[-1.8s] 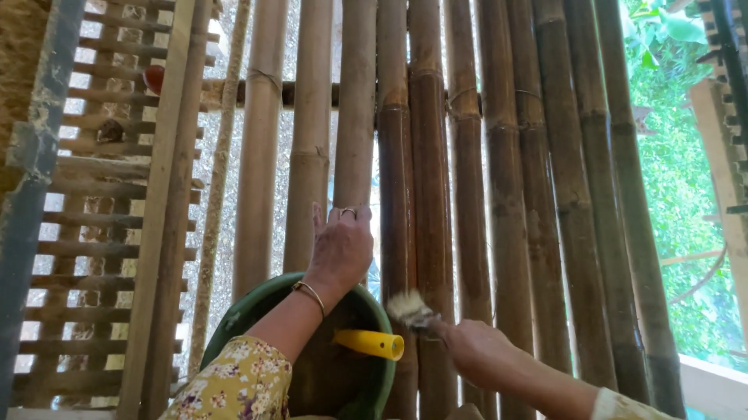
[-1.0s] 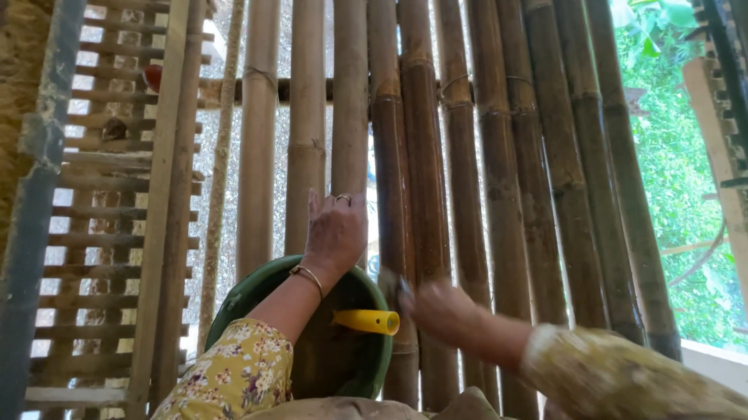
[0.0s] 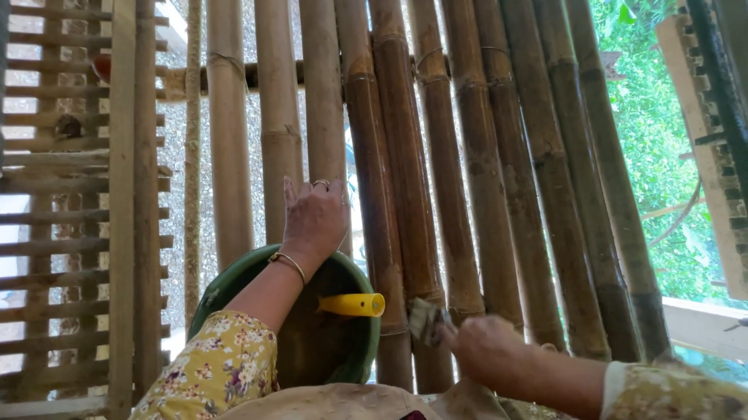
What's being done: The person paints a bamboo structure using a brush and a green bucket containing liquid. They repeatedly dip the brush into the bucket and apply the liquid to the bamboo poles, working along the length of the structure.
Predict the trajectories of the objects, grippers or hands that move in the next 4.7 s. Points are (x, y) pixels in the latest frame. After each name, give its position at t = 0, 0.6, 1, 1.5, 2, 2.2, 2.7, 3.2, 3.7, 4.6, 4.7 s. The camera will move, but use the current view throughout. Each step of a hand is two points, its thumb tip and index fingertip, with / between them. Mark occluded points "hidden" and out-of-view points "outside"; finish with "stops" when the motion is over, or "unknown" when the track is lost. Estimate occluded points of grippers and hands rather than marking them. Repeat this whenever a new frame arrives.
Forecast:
paintbrush with orange handle: (439, 327) (402, 259) (405, 258) (395, 269) (445, 277) (463, 289) (409, 208) (418, 230) (403, 272) (322, 293) (325, 295)
green bucket: (285, 327) (285, 327) (285, 327) (285, 327) (285, 327) (285, 327) (285, 327) (285, 327) (285, 327) (295, 340) (292, 337)
yellow-handled tool: (353, 304) (353, 304) (353, 304) (353, 304) (353, 304) (353, 304) (353, 304) (353, 304) (353, 304) (348, 318) (347, 319)
left hand: (343, 199)/(340, 195) (340, 198)/(339, 190) (342, 203)/(339, 198) (341, 205)/(338, 198) (344, 203)/(340, 197) (344, 203)/(340, 194) (347, 205)/(343, 200) (346, 205)/(345, 201) (359, 257)/(385, 224) (272, 278)/(290, 235) (287, 246)/(293, 230)
right hand: (476, 341)/(449, 332) (416, 281)/(407, 268) (421, 276)/(416, 277) (408, 299)/(407, 296) (461, 311)/(443, 286) (488, 320)/(491, 327) (422, 228)/(412, 219) (431, 259)/(427, 253) (426, 282)/(417, 280) (308, 308)/(305, 299) (314, 309)/(319, 304)

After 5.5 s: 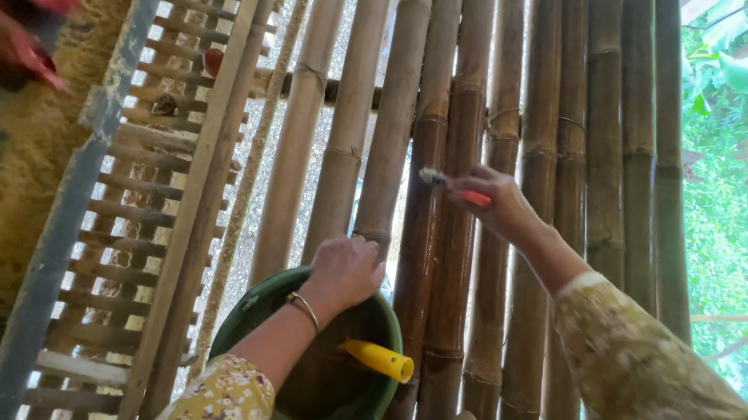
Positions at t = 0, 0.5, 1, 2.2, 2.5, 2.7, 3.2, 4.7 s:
paintbrush with orange handle: (453, 187) (433, 160) (458, 162) (441, 363) (413, 277) (442, 367) (444, 369) (527, 267)
green bucket: (306, 352) (306, 352) (306, 352) (306, 352) (306, 352) (306, 352) (306, 352) (380, 329)
yellow-handled tool: (379, 359) (379, 359) (379, 359) (379, 359) (379, 359) (379, 359) (379, 359) (396, 260)
left hand: (386, 270)/(368, 271) (381, 241)/(365, 252) (374, 233)/(363, 239) (375, 233)/(373, 232) (360, 224)/(363, 220) (361, 222)/(361, 216) (360, 221)/(364, 218) (312, 296)/(307, 301)
right hand: (452, 205)/(449, 192) (428, 174)/(427, 168) (452, 167)/(455, 164) (467, 394)/(441, 367) (415, 290)/(412, 293) (450, 393)/(454, 389) (450, 386)/(441, 386) (522, 276)/(522, 271)

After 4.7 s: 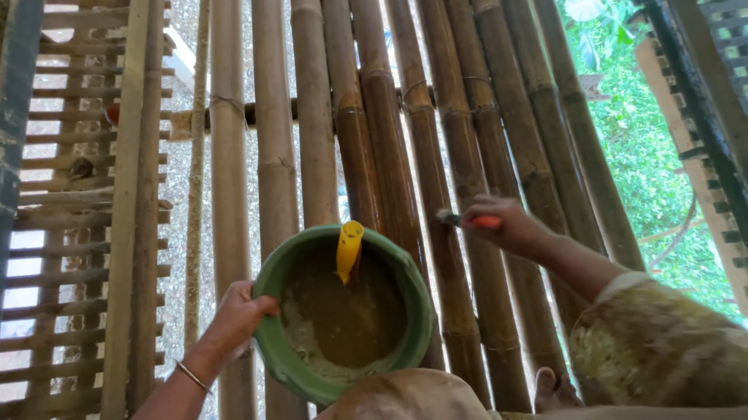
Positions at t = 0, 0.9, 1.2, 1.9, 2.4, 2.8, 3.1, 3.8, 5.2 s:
paintbrush with orange handle: (467, 220) (508, 207) (491, 160) (469, 158) (447, 119) (419, 99) (418, 140) (442, 148) (472, 207)
green bucket: (342, 315) (399, 275) (399, 275) (398, 270) (396, 276) (395, 276) (397, 276) (378, 281) (373, 286)
yellow-handled tool: (348, 250) (397, 199) stops
left hand: (279, 307)/(275, 312) (340, 272)/(287, 238) (437, 202)/(425, 182) (436, 204)/(420, 209) (435, 211)/(422, 207) (433, 211)/(420, 206) (434, 211)/(420, 205) (438, 232)/(425, 227) (437, 235)/(425, 227)
right hand: (466, 230)/(464, 225) (508, 220)/(499, 215) (494, 181)/(490, 167) (472, 165)/(464, 158) (442, 125)/(445, 123) (410, 96)/(414, 100) (409, 128)/(417, 139) (437, 144)/(442, 152) (466, 211)/(468, 210)

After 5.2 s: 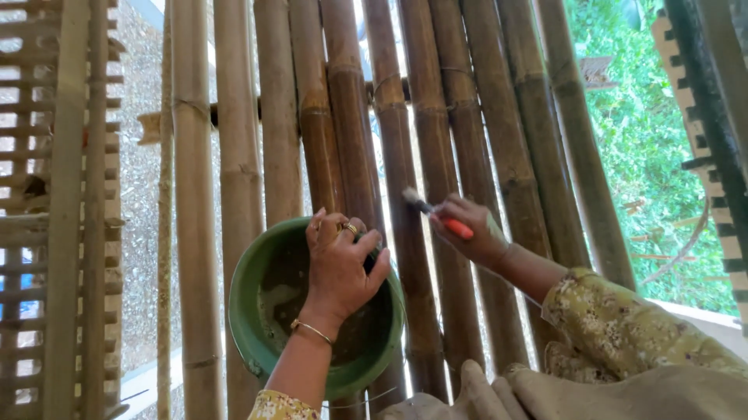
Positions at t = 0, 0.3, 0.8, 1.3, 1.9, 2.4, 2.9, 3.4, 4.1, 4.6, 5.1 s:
paintbrush with orange handle: (437, 215) (448, 278) (425, 278) (371, 301) (417, 193) (413, 228) (428, 199) (439, 258) (430, 305) (422, 200) (449, 188)
yellow-handled tool: (306, 223) (306, 223) (306, 223) (306, 223) (316, 225) (315, 232) (333, 230) (329, 226) (330, 223) (332, 227) hidden
left hand: (388, 252)/(377, 242) (390, 249)/(377, 241) (387, 241)/(378, 239) (289, 213)/(323, 196) (346, 219)/(343, 220) (357, 232)/(327, 228) (368, 226)/(334, 227) (362, 215)/(330, 224) (352, 213)/(331, 224) (356, 219)/(333, 226) (386, 221)/(364, 211)
right hand: (431, 220)/(433, 218) (440, 288)/(446, 283) (426, 302)/(422, 292) (363, 314)/(368, 313) (412, 209)/(417, 201) (422, 250)/(407, 245) (427, 212)/(428, 208) (439, 278)/(440, 265) (437, 333)/(434, 329) (428, 222)/(420, 199) (459, 213)/(454, 197)

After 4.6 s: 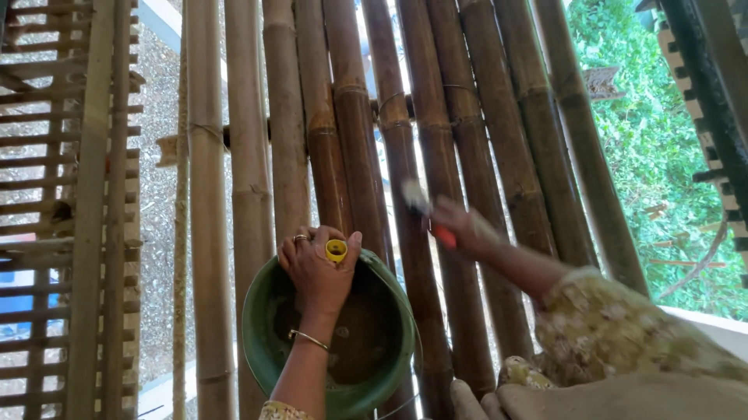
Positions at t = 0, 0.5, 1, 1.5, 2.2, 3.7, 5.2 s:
paintbrush with orange handle: (429, 215) (456, 203) (478, 203) (501, 264) (458, 253) (356, 342) (490, 288)
yellow-handled tool: (335, 250) hidden hidden hidden hidden hidden (372, 249)
left hand: (362, 236)/(341, 243) (392, 238)/(370, 228) (385, 237)/(373, 232) (383, 236)/(372, 232) (384, 233)/(375, 230) (396, 237)/(393, 249) (404, 281)/(393, 242)
right hand: (435, 237)/(426, 214) (466, 227)/(461, 212) (476, 208)/(482, 210) (495, 261)/(499, 268) (452, 265)/(449, 242) (347, 344)/(350, 340) (493, 310)/(486, 290)

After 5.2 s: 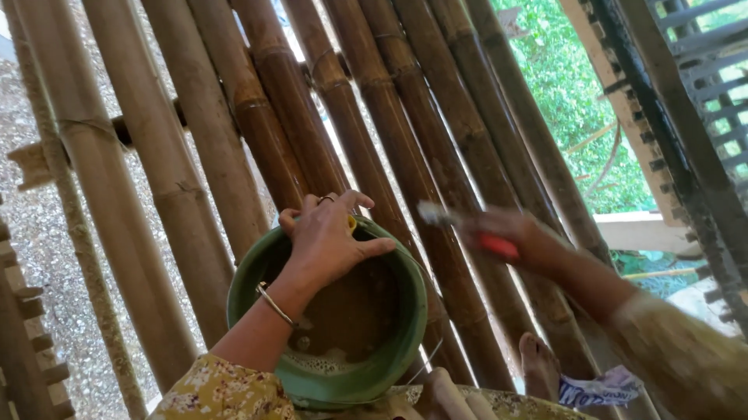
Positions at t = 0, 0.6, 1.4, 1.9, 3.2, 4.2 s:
paintbrush with orange handle: (467, 231) (437, 204) (486, 232) (513, 221) (480, 249) (464, 234)
yellow-handled tool: (351, 223) (346, 223) (348, 223) (346, 226) (344, 224) (334, 227)
left hand: (393, 246)/(368, 210) (396, 250)/(366, 221) (397, 248)/(368, 222) (398, 250)/(368, 226) (392, 248)/(366, 227) (387, 230)/(360, 220)
right hand: (476, 250)/(464, 234) (429, 203)/(433, 206) (483, 226)/(490, 231) (516, 209)/(524, 216) (475, 259)/(479, 259) (470, 257)/(472, 260)

